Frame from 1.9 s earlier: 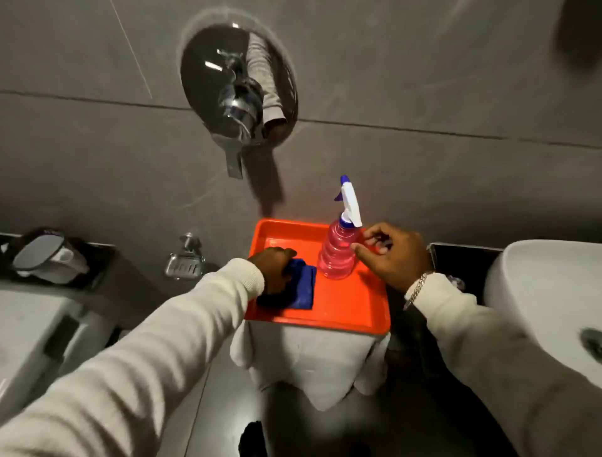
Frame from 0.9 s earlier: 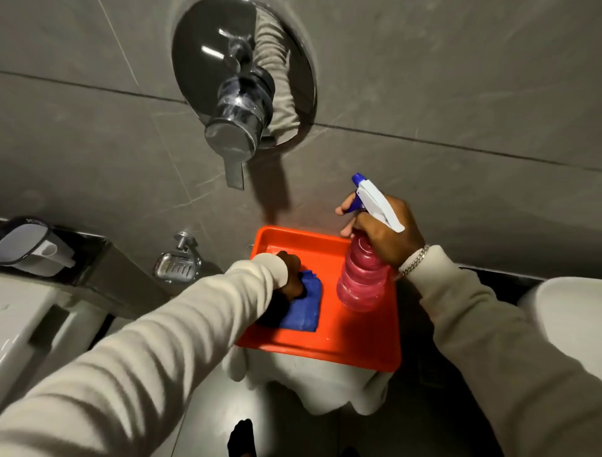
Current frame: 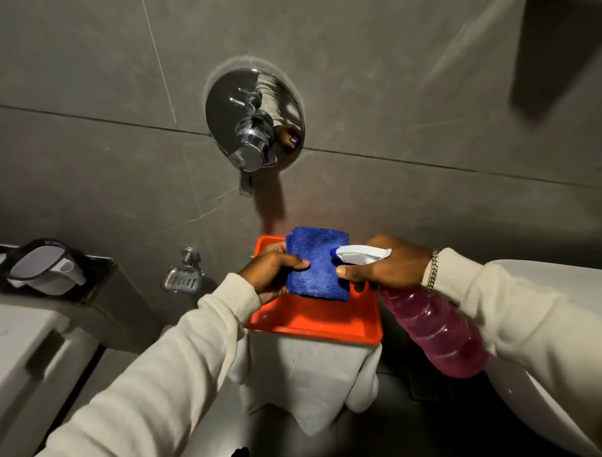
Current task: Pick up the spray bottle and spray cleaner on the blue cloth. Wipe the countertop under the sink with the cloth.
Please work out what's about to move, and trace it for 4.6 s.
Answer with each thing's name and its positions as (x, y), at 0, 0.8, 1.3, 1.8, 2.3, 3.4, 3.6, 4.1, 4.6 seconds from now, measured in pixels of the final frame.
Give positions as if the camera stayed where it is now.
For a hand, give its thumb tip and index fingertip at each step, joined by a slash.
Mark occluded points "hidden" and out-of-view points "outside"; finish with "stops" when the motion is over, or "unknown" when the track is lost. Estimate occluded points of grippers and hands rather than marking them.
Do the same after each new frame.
pink spray bottle: (419, 313) (408, 312) (414, 309) (366, 254) (336, 259) (318, 258) stops
blue cloth: (318, 263) (303, 256) (301, 253) (281, 257) (267, 278) outside outside outside outside
left hand: (308, 269)/(322, 249) (291, 262)/(307, 240) (290, 260)/(303, 238) (273, 264)/(283, 244) (256, 288)/(268, 266) outside outside outside outside
right hand: (334, 267)/(357, 282) (327, 271)/(351, 281) (337, 267)/(361, 279) (357, 207)/(356, 206) (335, 214)/(338, 218) outside outside outside outside

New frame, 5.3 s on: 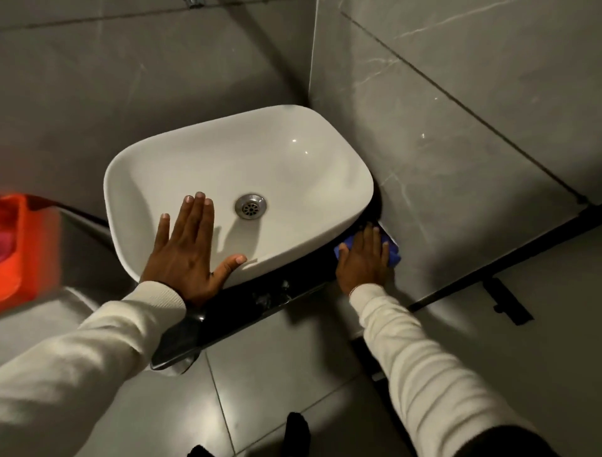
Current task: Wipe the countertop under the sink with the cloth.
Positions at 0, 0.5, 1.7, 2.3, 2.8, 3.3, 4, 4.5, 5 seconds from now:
blue cloth: (367, 252) (343, 261) (280, 294) (263, 293) (219, 309) (167, 319) (129, 317) (96, 315) (136, 318)
left hand: (238, 253)/(207, 201) (239, 252)/(208, 200) (182, 268)/(168, 209) (159, 252)/(166, 189) (154, 246)/(169, 188) (123, 241)/(172, 188) (123, 235)/(169, 186) (121, 231)/(131, 187) (150, 335)/(137, 298)
right hand: (344, 247)/(360, 230) (327, 268)/(341, 246) (254, 310)/(275, 280) (246, 302)/(274, 281) (194, 320)/(227, 297) (160, 325)/(198, 306) (128, 296)/(165, 280) (130, 277)/(134, 259) (116, 255)/(113, 213)

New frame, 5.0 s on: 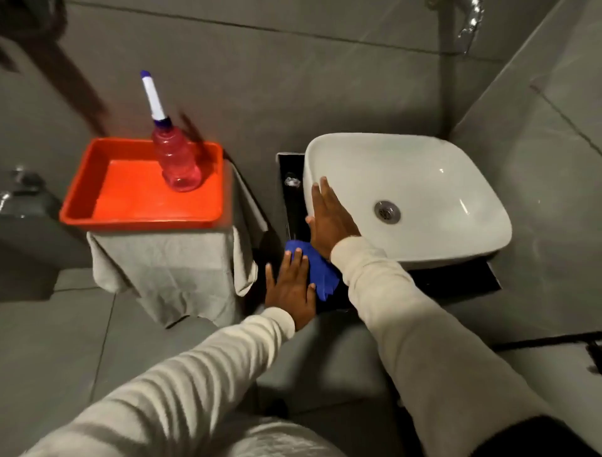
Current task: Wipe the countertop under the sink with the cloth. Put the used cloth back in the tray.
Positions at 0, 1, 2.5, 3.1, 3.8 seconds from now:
blue cloth: (312, 269) (295, 224) (290, 160) (265, 179) (119, 178)
left hand: (311, 285)/(303, 254) (300, 242)/(289, 216) (293, 174)/(286, 161) (254, 187)/(258, 172) (105, 177)/(108, 163)
right hand: (312, 216)/(318, 184) (304, 219)/(309, 186) (304, 234)/(311, 203) (288, 185)/(299, 160) (133, 189)/(150, 177)

